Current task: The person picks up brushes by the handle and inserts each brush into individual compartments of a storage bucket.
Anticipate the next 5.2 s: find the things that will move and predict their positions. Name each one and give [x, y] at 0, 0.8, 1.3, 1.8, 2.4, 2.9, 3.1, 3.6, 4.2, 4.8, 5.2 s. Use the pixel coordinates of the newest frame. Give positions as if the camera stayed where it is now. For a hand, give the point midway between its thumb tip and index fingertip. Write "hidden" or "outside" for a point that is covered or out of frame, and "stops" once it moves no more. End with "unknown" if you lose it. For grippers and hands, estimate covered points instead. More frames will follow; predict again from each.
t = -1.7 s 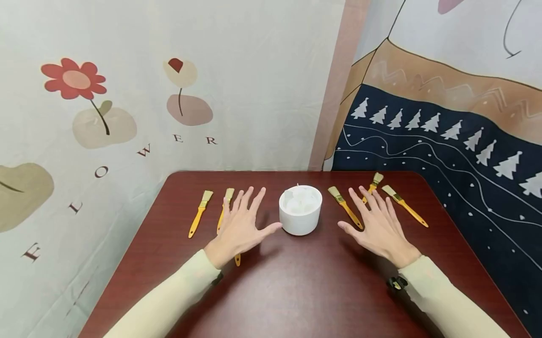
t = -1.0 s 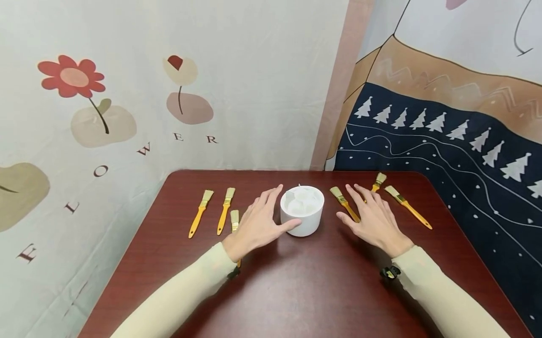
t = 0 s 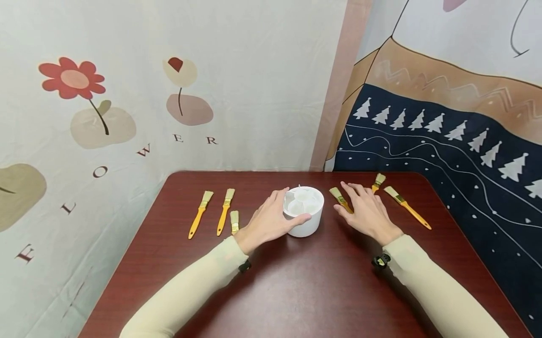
yellow-handled paintbrush: [344, 204] [344, 204] [343, 202] [343, 202] [341, 202] [339, 199] [337, 197] [339, 190] [337, 192] [332, 185] [323, 184]
right hand: [332, 195] [334, 195] [334, 198] [334, 202] [332, 201] [330, 199] [328, 197] [330, 189] [327, 186] [322, 181] [313, 179]

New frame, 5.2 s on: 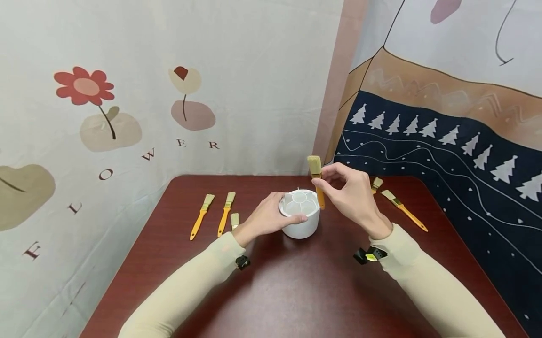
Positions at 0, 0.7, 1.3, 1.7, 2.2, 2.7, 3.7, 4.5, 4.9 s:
yellow-handled paintbrush: [318, 183] [303, 195] [302, 205] [300, 205] [289, 199] stops
right hand: [310, 179] [300, 195] [301, 210] [302, 214] [307, 207] [324, 197] [352, 184] [359, 191] [357, 196]

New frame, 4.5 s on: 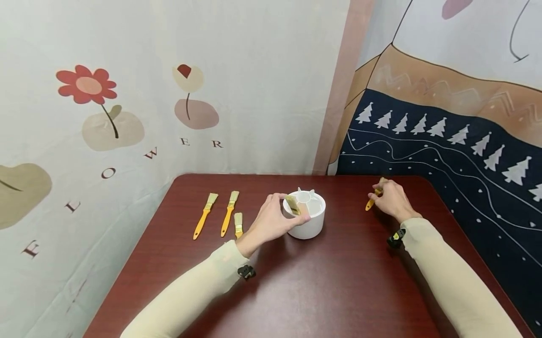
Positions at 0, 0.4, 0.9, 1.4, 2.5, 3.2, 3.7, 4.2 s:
yellow-handled paintbrush: [376, 193] [376, 194] [372, 197] [370, 199] [369, 197] [366, 195] [362, 195] [360, 192]
right hand: [365, 192] [363, 196] [360, 200] [360, 200] [359, 191] [354, 193] stops

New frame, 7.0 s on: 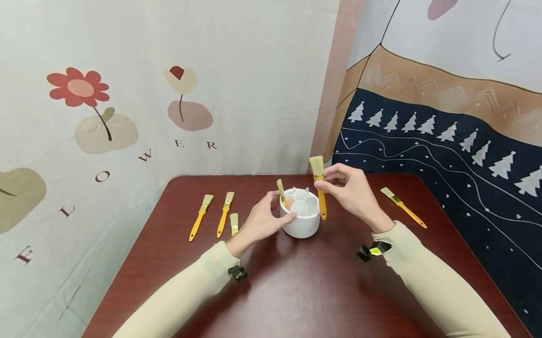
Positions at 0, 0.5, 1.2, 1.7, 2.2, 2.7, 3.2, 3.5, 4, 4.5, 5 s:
yellow-handled paintbrush: [320, 188] [308, 187] [302, 191] [301, 197] [300, 203] [298, 206] [295, 208] [295, 209] [296, 209] [289, 204] [289, 204]
right hand: [311, 181] [301, 181] [297, 187] [295, 194] [294, 201] [293, 207] [292, 211] [292, 212] [298, 209] [313, 203] [329, 196]

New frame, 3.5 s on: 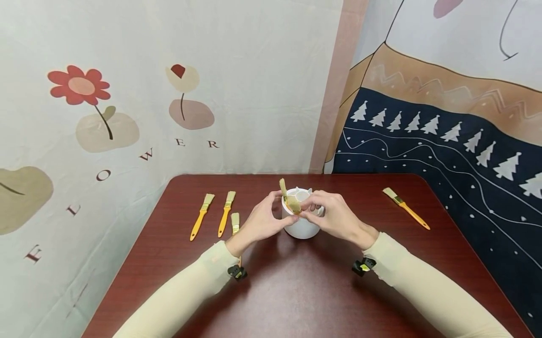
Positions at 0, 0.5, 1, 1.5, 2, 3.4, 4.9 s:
yellow-handled paintbrush: [296, 209] [299, 211] [285, 199] stops
right hand: [293, 213] [299, 210] [315, 203] [331, 197] [346, 192] [382, 190] [393, 202]

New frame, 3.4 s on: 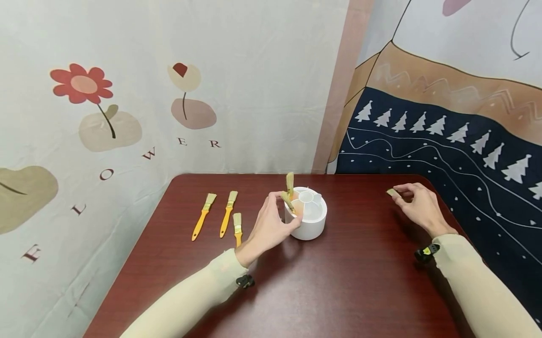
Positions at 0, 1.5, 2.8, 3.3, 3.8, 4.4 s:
yellow-handled paintbrush: [405, 204] [406, 206] [403, 205] [402, 205] [397, 203] [393, 201]
right hand: [387, 192] [398, 204] [392, 201] [390, 199] [385, 197] [381, 194]

